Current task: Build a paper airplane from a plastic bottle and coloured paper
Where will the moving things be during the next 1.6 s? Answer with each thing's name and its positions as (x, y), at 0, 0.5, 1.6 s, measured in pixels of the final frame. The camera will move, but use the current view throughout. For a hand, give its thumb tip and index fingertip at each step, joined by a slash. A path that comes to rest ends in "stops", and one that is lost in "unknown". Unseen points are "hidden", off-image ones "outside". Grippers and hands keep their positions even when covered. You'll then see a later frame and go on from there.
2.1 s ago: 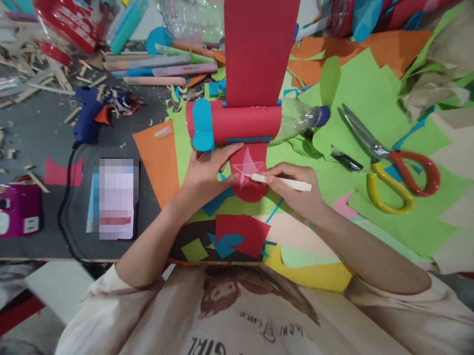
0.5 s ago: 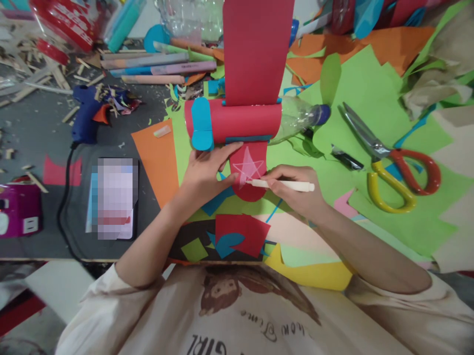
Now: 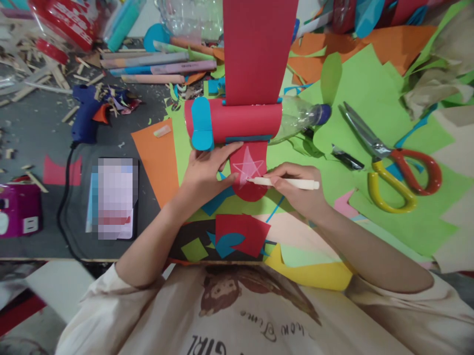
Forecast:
white marker pen: (284, 182) (286, 181) (287, 166)
right hand: (269, 179)/(267, 188) (270, 176)/(269, 186) (257, 167)/(270, 179)

